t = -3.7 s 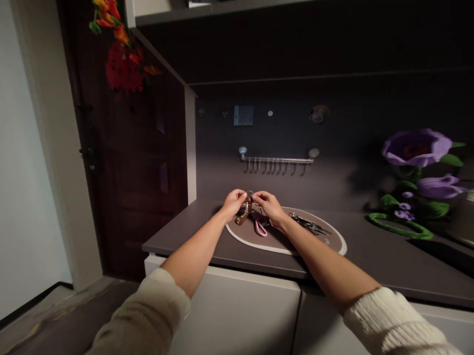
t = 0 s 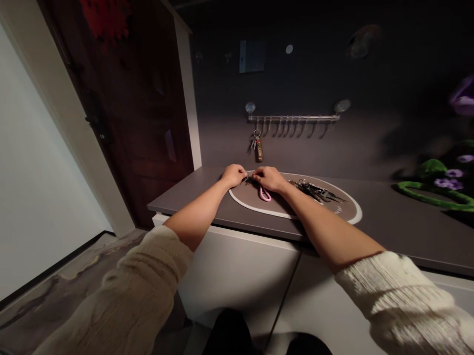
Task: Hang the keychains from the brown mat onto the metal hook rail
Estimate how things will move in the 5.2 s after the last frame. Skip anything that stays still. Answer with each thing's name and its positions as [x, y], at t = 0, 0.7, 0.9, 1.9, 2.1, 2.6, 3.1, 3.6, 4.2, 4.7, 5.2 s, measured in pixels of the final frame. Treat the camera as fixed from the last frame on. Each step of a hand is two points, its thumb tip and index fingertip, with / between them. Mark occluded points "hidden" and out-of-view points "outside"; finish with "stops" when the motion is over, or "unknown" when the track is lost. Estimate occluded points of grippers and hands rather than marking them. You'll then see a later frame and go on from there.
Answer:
small bunch of dark keys: [248, 179] [250, 171] [251, 169] [256, 168] [259, 165] [267, 139] [264, 135] stops
left hand: [246, 175]/[246, 176] [249, 164]/[251, 165] [250, 163]/[251, 164] [257, 164]/[256, 164] [256, 164]/[256, 165] [251, 166]/[251, 169] [253, 167]/[252, 170] [251, 166]/[250, 169] [249, 166]/[248, 168] [251, 176]/[252, 174] [254, 179]/[256, 181]
right hand: [255, 178]/[252, 178] [254, 170]/[253, 169] [254, 167]/[253, 166] [259, 164]/[261, 166] [261, 162]/[264, 164] [269, 135]/[270, 136] [267, 129]/[267, 129] [267, 135]/[266, 134] [267, 143]/[267, 143] [263, 172]/[262, 171] [261, 178]/[258, 178]

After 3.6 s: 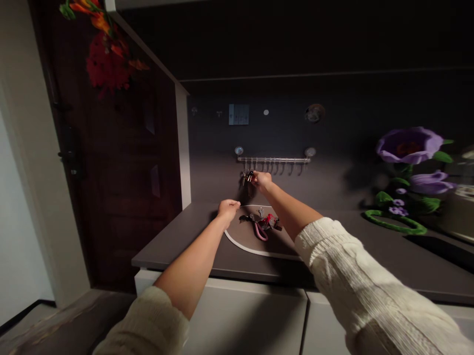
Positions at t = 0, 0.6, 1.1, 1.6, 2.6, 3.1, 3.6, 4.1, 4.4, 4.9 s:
bunch of black-headed keys: [244, 218] [244, 218] [244, 218] [247, 216] [245, 214] [245, 214] [248, 215] [250, 209] [255, 205] [261, 179]
left hand: [242, 203]/[241, 205] [240, 203]/[239, 205] [242, 212]/[243, 211] [245, 216]/[247, 217] [241, 204]/[244, 207] [241, 201]/[244, 203] [245, 202]/[245, 205] [244, 201]/[246, 204] [243, 203]/[245, 208] [246, 204]/[247, 209]
right hand: [253, 173]/[252, 172] [254, 181]/[255, 181] [254, 208]/[253, 208] [252, 214]/[249, 214] [251, 213]/[249, 213] [249, 207]/[247, 205] [249, 206]/[249, 208] [253, 202]/[254, 204] [257, 197]/[257, 200] [264, 172]/[265, 175]

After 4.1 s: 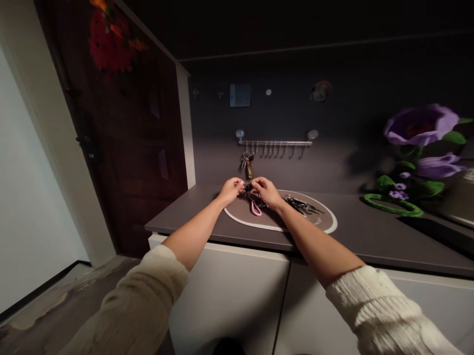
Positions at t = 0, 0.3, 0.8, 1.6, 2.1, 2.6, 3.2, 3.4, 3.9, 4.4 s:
bunch of black-headed keys: [248, 188] [252, 184] [260, 160] [256, 156] stops
left hand: [243, 182]/[245, 184] [243, 184]/[244, 188] [245, 184]/[246, 190] [245, 184]/[245, 189] [244, 183]/[245, 189] [244, 185]/[245, 190] [247, 192]/[250, 191] [247, 195]/[251, 196] stops
right hand: [251, 182]/[252, 184] [255, 178]/[256, 181] [263, 155]/[264, 158] [259, 151]/[259, 151] [260, 155]/[258, 155] unknown

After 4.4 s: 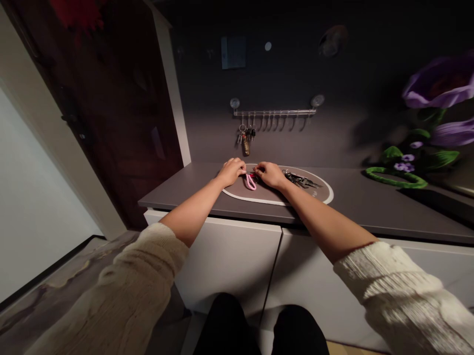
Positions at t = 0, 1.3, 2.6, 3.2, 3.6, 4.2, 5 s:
keychain with pink loop strap: [250, 180] [245, 169] [253, 157] [249, 172] [252, 173] [265, 155] [263, 135]
left hand: [245, 171]/[246, 172] [246, 156]/[244, 158] [239, 150]/[238, 153] [244, 150]/[243, 155] [249, 153]/[246, 155] [245, 160]/[248, 164] [245, 160]/[247, 165]
right hand: [255, 171]/[253, 171] [247, 170]/[249, 173] [263, 149]/[260, 162] [251, 159]/[250, 158] [252, 157]/[252, 159] [265, 137]/[266, 142] [267, 123]/[268, 123]

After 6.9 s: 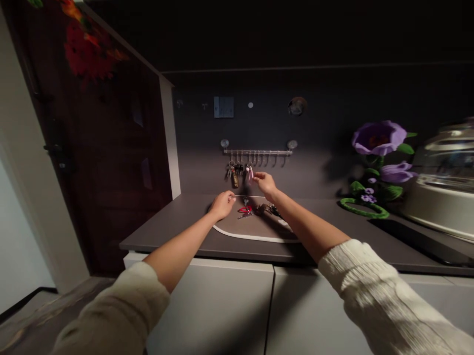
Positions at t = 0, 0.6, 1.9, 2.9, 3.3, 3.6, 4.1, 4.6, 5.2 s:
small silver key on a ring: [246, 202] [246, 202] [251, 198] [255, 195] [257, 190] [258, 178] [257, 167] stops
left hand: [234, 199]/[235, 197] [242, 197]/[242, 195] [247, 193]/[249, 193] [255, 190]/[255, 189] [253, 187]/[255, 186] [246, 188]/[249, 190] [245, 188]/[248, 190] stops
right hand: [253, 178]/[251, 175] [262, 197]/[258, 195] [256, 198]/[254, 197] [256, 191]/[257, 192] [259, 185]/[260, 187] [259, 170]/[263, 173] [257, 161]/[258, 161] [257, 161]/[258, 161] [256, 165]/[256, 165]

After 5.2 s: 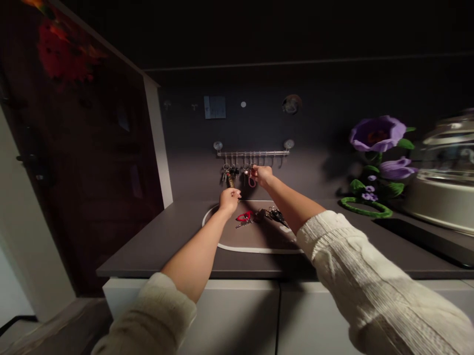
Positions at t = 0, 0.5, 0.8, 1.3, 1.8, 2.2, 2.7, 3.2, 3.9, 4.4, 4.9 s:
keychain with red tag: [244, 217] [244, 217] [244, 217] [244, 217] [243, 215] [241, 212] [241, 208] [243, 206] [249, 204] [256, 186] [257, 170]
left hand: [239, 192]/[242, 193] [241, 201]/[242, 201] [243, 212]/[243, 211] [240, 221]/[241, 220] [240, 208]/[241, 210] [242, 201]/[242, 202] [245, 195]/[244, 195] [242, 192]/[240, 191] [237, 191]/[239, 194] [243, 199]/[245, 203] [244, 201]/[245, 206]
right hand: [252, 167]/[252, 167] [254, 178]/[255, 178] [252, 191]/[251, 192] [251, 207]/[249, 208] [249, 207]/[247, 207] [246, 205]/[245, 206] [244, 205]/[240, 202] [243, 201]/[241, 203] [247, 197]/[246, 200] [255, 182]/[254, 185] [256, 163]/[255, 165]

